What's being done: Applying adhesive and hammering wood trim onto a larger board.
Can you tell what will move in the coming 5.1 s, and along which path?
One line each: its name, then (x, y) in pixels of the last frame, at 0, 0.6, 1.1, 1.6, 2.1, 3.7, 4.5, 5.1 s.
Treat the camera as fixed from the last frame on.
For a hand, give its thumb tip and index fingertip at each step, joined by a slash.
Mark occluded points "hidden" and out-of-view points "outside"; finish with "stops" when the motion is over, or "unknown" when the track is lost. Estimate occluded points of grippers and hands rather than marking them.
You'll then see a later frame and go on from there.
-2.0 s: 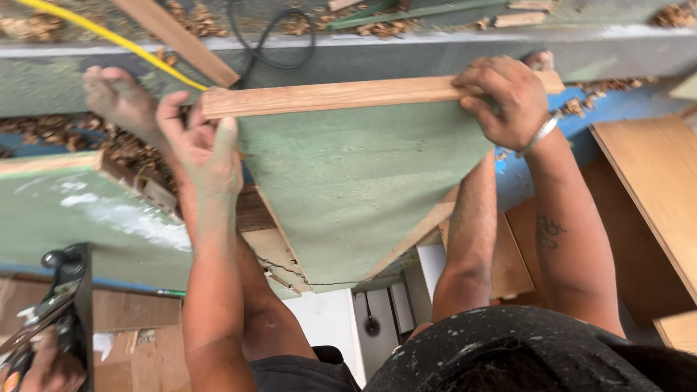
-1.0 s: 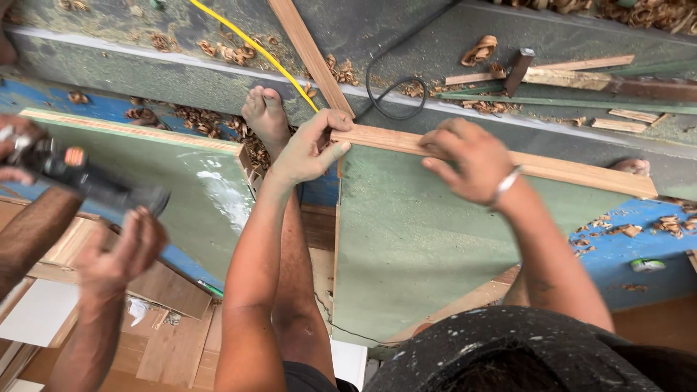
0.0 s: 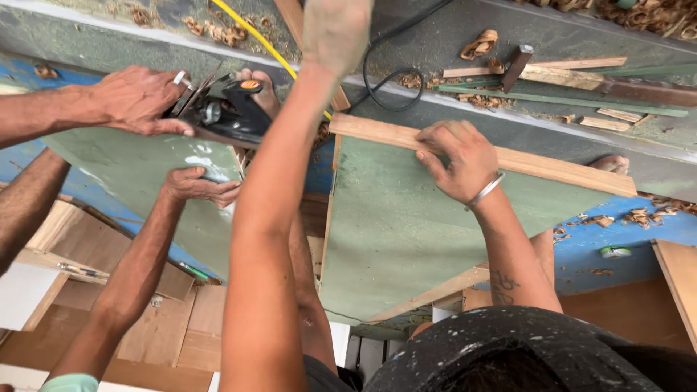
long light wood trim strip: (495, 157) (491, 159) (498, 158) (503, 157) (501, 157) (493, 155) (486, 152) (465, 148)
wooden-handled hammer: (604, 84) (604, 84) (604, 84) (604, 84) (604, 84) hidden (524, 115) (458, 100)

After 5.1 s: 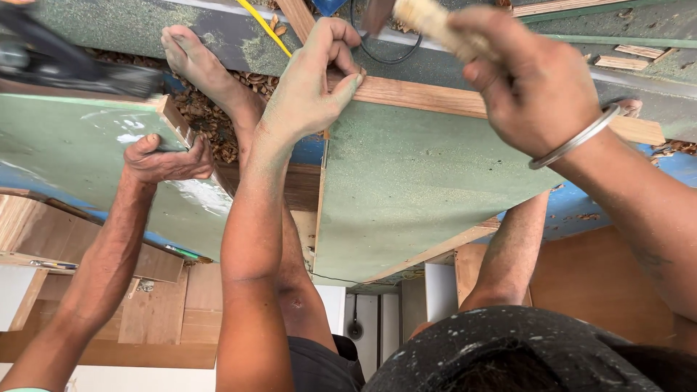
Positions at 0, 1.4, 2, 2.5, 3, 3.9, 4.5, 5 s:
long light wood trim strip: (479, 105) (456, 99) (484, 103) (454, 101) (481, 104) (452, 100) (494, 109) (494, 109)
wooden-handled hammer: (474, 46) (458, 100) (490, 46) (446, 82) (472, 50) (441, 83) (448, 66) (426, 75)
left hand: (357, 74)/(351, 41) (375, 102)/(340, 38) (374, 104)/(342, 44) (374, 104)/(344, 50) (375, 105)/(343, 52) (374, 105)/(344, 53) (374, 106)/(345, 55) (375, 105)/(343, 49)
right hand: (462, 76)/(450, 31) (473, 118)/(449, 80) (469, 72)/(463, 29) (458, 77)/(453, 42) (459, 85)/(457, 49) (455, 87)/(457, 58) (462, 81)/(476, 61) (442, 101)/(430, 64)

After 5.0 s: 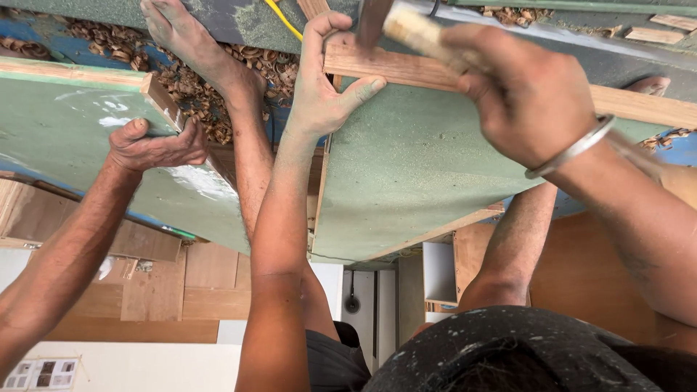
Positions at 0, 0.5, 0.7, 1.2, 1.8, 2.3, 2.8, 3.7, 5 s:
wooden-handled hammer: (457, 54) (494, 48) (469, 50) (481, 172) (434, 202) (449, 193) (446, 189) (641, 162) (655, 79)
left hand: (383, 85)/(347, 20) (382, 86)/(347, 22) (382, 85)/(346, 22) (352, 37)/outside outside outside (507, 33)/(527, 19) (498, 61)/(498, 29) (492, 63)/(491, 32)
right hand: (463, 83)/(452, 38) (462, 75)/(470, 27) (452, 83)/(452, 40) (468, 186)/(482, 162) (431, 215)/(440, 191) (439, 207)/(452, 180) (440, 203)/(451, 178) (620, 172)/(672, 138) (631, 111)/(645, 70)

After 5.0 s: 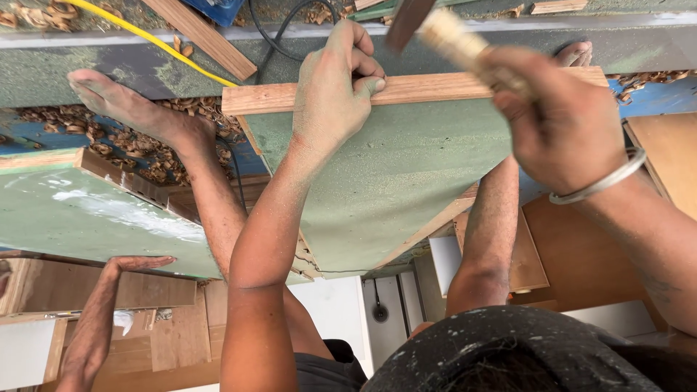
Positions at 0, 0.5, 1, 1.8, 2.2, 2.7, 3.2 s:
wooden-handled hammer: (495, 70) (493, 80) (508, 65) (469, 98) (469, 99) (528, 63) (462, 102)
left hand: (381, 75)/(365, 50) (378, 108)/(376, 55) (377, 108)/(369, 53) (376, 109)/(366, 57) (377, 107)/(369, 57) (378, 106)/(370, 48) (377, 106)/(371, 28)
right hand: (488, 100)/(481, 64) (492, 99)/(492, 58) (505, 86)/(511, 52) (489, 103)/(485, 65) (489, 117)/(481, 97) (502, 79)/(517, 37) (478, 106)/(475, 87)

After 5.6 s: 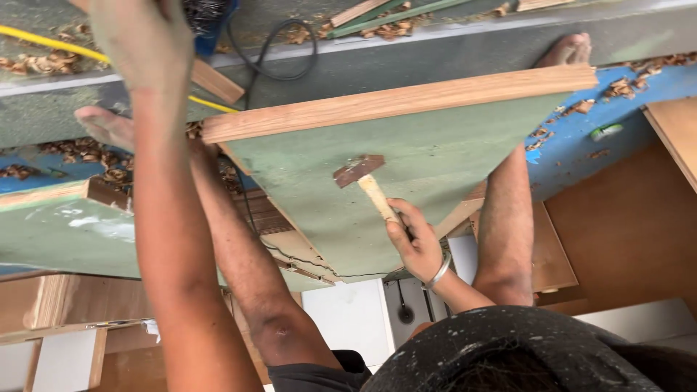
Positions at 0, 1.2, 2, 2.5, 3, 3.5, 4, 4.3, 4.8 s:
wooden-handled hammer: (388, 212) (579, 156) (620, 71) (592, 93) (601, 70) (624, 65) (678, 40) (629, 58) (587, 72)
left hand: outside (471, 73)/(471, 73) (467, 78)/(463, 58) (468, 80)/(464, 57) (467, 81)/(462, 56) (463, 108)/(463, 50) (461, 105)/(460, 40) (462, 107)/(461, 44) (463, 106)/(463, 46)
right hand: (390, 225)/(392, 200) (579, 170)/(611, 140) (612, 91)/(625, 46) (603, 97)/(606, 56) (598, 103)/(595, 59) (612, 98)/(611, 56) (630, 69)/(647, 42) (612, 98)/(620, 73) (607, 89)/(623, 44)

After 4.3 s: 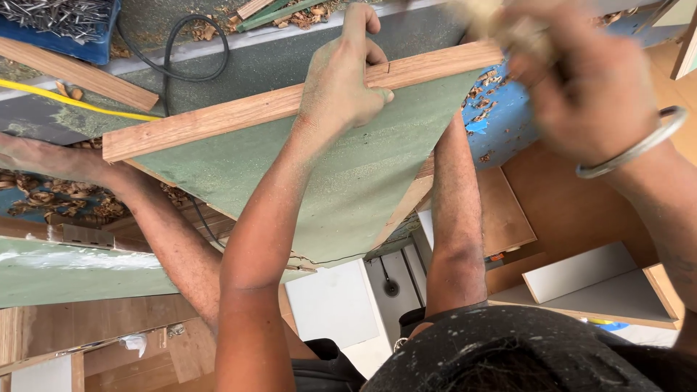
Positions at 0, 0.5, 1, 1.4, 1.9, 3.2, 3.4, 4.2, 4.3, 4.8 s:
wooden-handled hammer: (525, 38) (487, 56) (494, 61) (527, 45) (469, 91) (396, 200) (333, 229) (333, 207) (336, 205) (476, 196)
left hand: (389, 95)/(374, 31) (389, 93)/(376, 33) (388, 92)/(376, 33) (388, 94)/(374, 27) (389, 94)/(368, 21) (252, 75)/(237, 47) (39, 29)/(39, 17) outside/(31, 11) (64, 10)/(60, 17) (469, 47)/(477, 33)
right hand: (515, 79)/(519, 54) (507, 72)/(514, 26) (496, 89)/(491, 56) (490, 84)/(494, 43) (491, 85)/(490, 50) (393, 213)/(409, 192) (336, 240)/(338, 217) (333, 225)/(335, 198) (335, 223)/(337, 197) (465, 214)/(482, 182)

